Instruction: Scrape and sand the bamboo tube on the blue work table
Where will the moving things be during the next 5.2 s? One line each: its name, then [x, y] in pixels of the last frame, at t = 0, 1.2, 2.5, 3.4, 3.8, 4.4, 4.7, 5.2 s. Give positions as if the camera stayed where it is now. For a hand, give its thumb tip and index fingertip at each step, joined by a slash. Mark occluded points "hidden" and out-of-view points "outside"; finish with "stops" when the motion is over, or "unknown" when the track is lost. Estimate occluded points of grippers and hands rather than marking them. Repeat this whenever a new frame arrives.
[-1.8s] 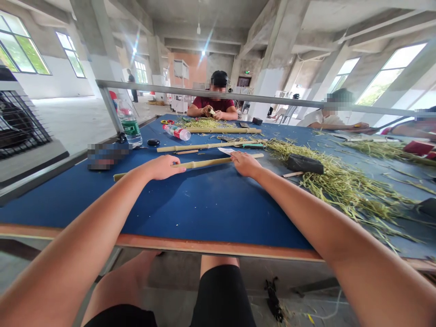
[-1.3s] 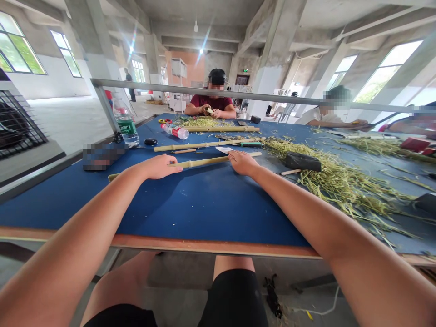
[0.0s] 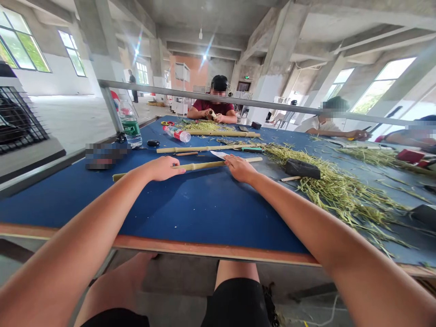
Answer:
white sandpaper sheet: [220, 155] [221, 158] [219, 155] [227, 155] [210, 157] [222, 154] stops

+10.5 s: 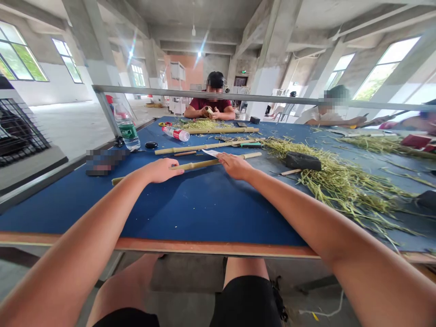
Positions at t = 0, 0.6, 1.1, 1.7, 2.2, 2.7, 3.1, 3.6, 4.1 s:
white sandpaper sheet: [212, 153] [208, 154] [229, 151] [232, 150] [234, 150] [210, 155] [228, 152] [233, 150] [214, 154]
right hand: [221, 161]/[216, 157] [216, 162]/[212, 157] [232, 157]/[229, 155] [234, 156]/[230, 154] [237, 155]/[234, 155] [220, 161]/[215, 157] [231, 158]/[228, 154] [236, 154]/[233, 154] [222, 160]/[217, 156]

